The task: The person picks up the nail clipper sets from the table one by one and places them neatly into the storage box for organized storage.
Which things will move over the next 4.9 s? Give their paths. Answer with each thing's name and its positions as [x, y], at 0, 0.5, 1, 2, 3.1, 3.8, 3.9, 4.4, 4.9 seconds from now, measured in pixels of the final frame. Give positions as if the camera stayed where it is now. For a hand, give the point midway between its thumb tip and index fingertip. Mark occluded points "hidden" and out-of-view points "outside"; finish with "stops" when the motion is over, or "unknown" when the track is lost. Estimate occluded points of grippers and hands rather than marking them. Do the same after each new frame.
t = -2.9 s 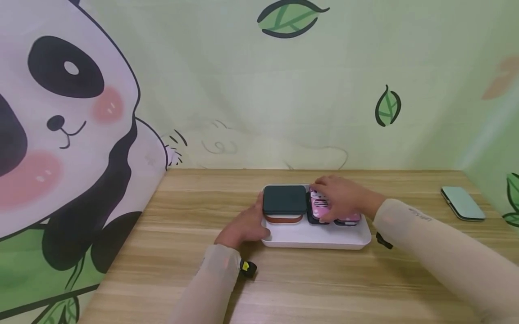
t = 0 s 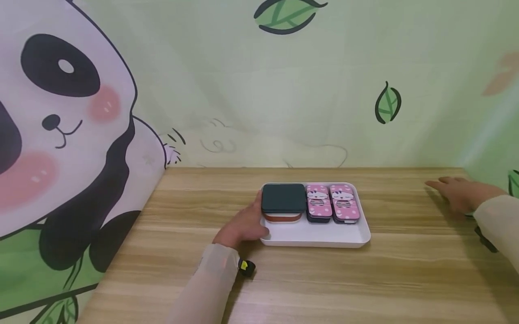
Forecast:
mint green nail clipper case: hidden hidden hidden [411, 213] [404, 211] [362, 190] [355, 189] [332, 196] [331, 197]

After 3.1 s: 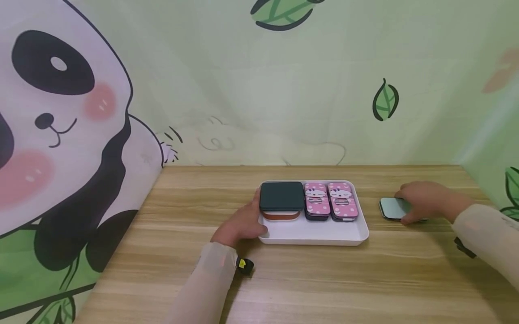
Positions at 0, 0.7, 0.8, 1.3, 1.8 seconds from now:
mint green nail clipper case: [402, 209] [360, 187] [353, 187] [330, 194] [330, 195]
right hand: [384, 207] [345, 189] [339, 189] [319, 193] [318, 195]

